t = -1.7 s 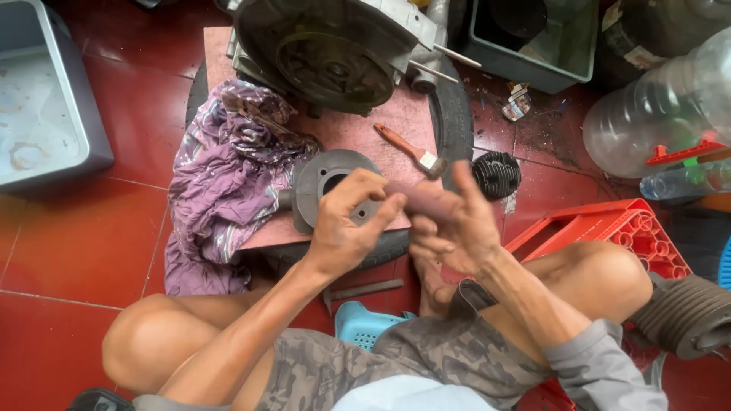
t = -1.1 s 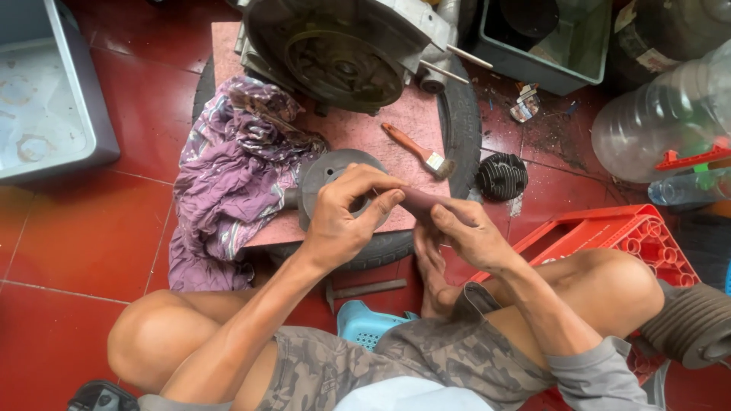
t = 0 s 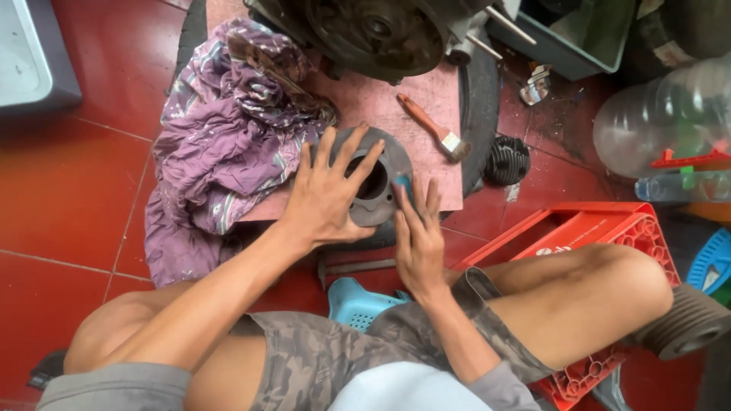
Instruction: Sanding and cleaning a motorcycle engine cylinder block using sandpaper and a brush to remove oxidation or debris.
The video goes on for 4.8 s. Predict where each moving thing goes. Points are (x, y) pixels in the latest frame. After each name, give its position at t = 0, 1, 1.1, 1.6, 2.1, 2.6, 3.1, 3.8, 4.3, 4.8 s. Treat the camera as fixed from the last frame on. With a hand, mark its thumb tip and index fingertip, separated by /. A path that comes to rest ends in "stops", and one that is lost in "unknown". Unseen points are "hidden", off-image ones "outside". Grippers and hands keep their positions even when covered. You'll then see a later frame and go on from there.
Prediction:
folded sandpaper: (405, 192) (409, 191) (401, 161) (391, 147) (407, 177) (409, 145) (419, 179) (398, 154) (403, 186) (403, 168)
left hand: (365, 232)/(382, 143) (367, 227)/(364, 133) (367, 230)/(366, 137) (379, 235)/(359, 128) (377, 230)/(365, 128) (380, 231)/(372, 131) stops
right hand: (394, 214)/(397, 187) (404, 212)/(403, 185) (395, 182)/(393, 155) (383, 169)/(383, 142) (404, 202)/(402, 174) (399, 164)/(397, 136) (406, 196)/(406, 171) (393, 178)/(389, 147) (399, 207)/(397, 179) (399, 190)/(400, 163)

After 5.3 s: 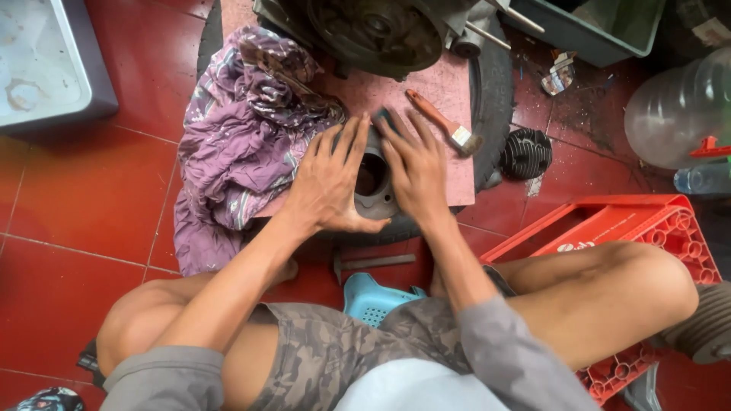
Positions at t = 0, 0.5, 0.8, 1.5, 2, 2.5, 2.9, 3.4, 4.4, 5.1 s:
folded sandpaper: (387, 126) (391, 125) (418, 142) (383, 123) (397, 126) (398, 151) (405, 165) (410, 145) (397, 140) (381, 128)
right hand: (382, 145)/(377, 120) (392, 143)/(385, 119) (415, 157)/(407, 134) (384, 145)/(377, 125) (396, 146)/(390, 127) (397, 172)/(393, 151) (402, 183)/(398, 165) (407, 160)/(403, 141) (394, 161)/(390, 141) (385, 150)/(378, 136)

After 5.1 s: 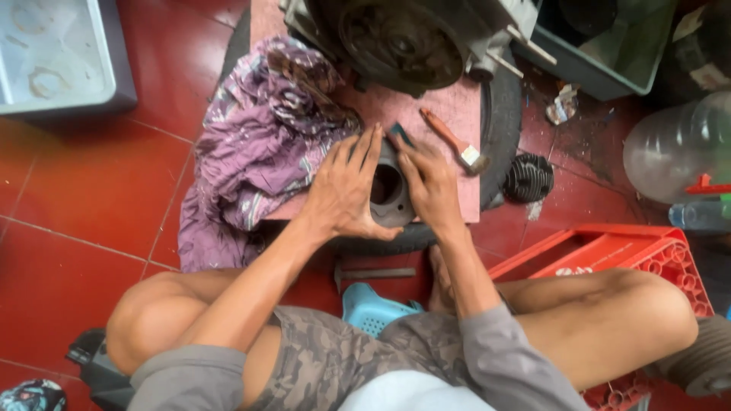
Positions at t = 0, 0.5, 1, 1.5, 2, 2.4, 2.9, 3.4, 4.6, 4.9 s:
folded sandpaper: (400, 139) (407, 150) (402, 148) (417, 179) (417, 165) (415, 138) (414, 145) (412, 171) (419, 152) (415, 151)
right hand: (402, 162)/(396, 147) (405, 169)/(401, 151) (404, 166)/(400, 148) (416, 200)/(413, 182) (417, 187)/(415, 170) (415, 155)/(412, 139) (411, 164)/(410, 144) (409, 188)/(408, 171) (414, 165)/(408, 148) (408, 169)/(403, 151)

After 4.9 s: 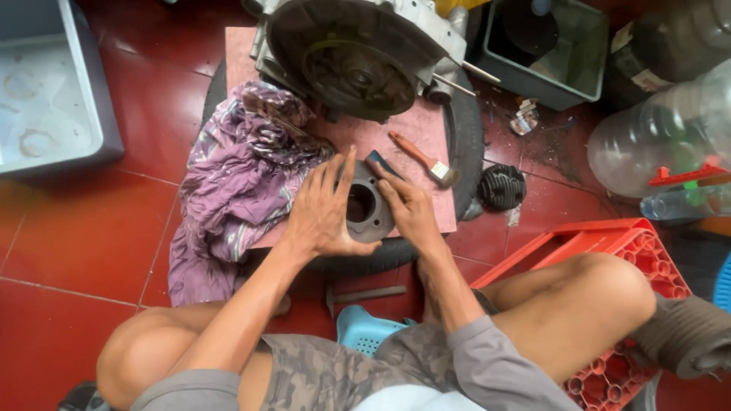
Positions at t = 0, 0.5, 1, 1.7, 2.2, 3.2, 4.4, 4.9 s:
folded sandpaper: (383, 168) (377, 164) (362, 152) (380, 193) (380, 207) (375, 160) (382, 181) (400, 168)
right hand: (378, 185)/(371, 168) (375, 176)/(365, 163) (359, 169)/(351, 159) (382, 208)/(375, 193) (381, 227)/(378, 207) (374, 171)/(367, 153) (381, 194)/(377, 180) (394, 177)/(391, 170)

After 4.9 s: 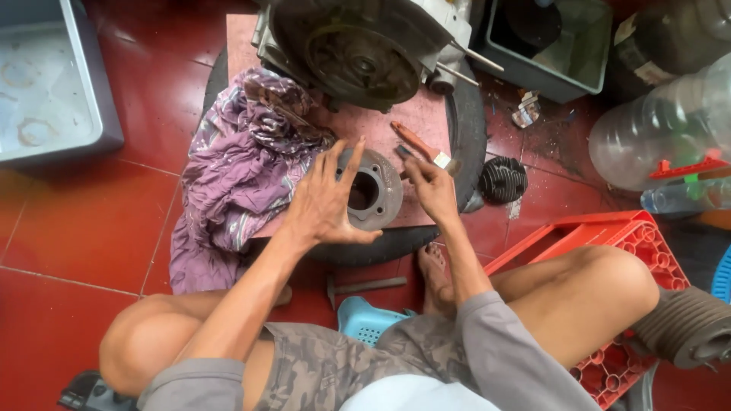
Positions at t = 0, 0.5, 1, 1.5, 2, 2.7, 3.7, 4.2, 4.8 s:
folded sandpaper: (408, 158) (409, 188) stops
paintbrush with orange handle: (426, 148) (428, 155) (394, 134) (421, 129) (416, 180) (429, 157) (412, 208) (393, 241) (416, 206)
left hand: (375, 235)/(362, 142) (364, 183)/(365, 137) (374, 243)/(373, 203) (370, 243)/(371, 204) (370, 243)/(369, 206) (371, 239)/(372, 200) (360, 244)/(355, 208) (347, 240)/(356, 182) (349, 236)/(353, 196)
right hand: (401, 168)/(398, 162) (422, 167)/(431, 148) (387, 127)/(380, 127) (383, 149)/(395, 136) (398, 202)/(412, 199) (401, 160)/(408, 154) (383, 222)/(387, 210) (386, 248)/(377, 238) (391, 225)/(393, 226)

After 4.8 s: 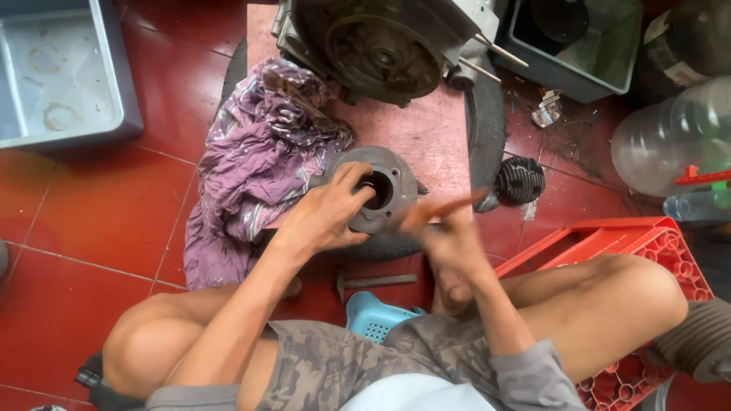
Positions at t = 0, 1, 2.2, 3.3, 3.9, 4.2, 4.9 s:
folded sandpaper: (423, 190) (423, 190) (423, 190) (404, 188) (402, 183) (398, 176) (387, 163)
paintbrush with orange handle: (432, 211) (464, 143) (445, 171) (436, 168) stops
left hand: (360, 236)/(366, 196) (364, 244)/(365, 216) (409, 227)/(386, 199) (381, 235)/(373, 196) (384, 235)/(374, 197) stops
right hand: (404, 228)/(406, 230) (434, 139)/(429, 137) (440, 179)/(451, 170) (390, 215)/(403, 183) (398, 198)/(398, 177) (397, 185)/(392, 160) (389, 180)/(382, 154)

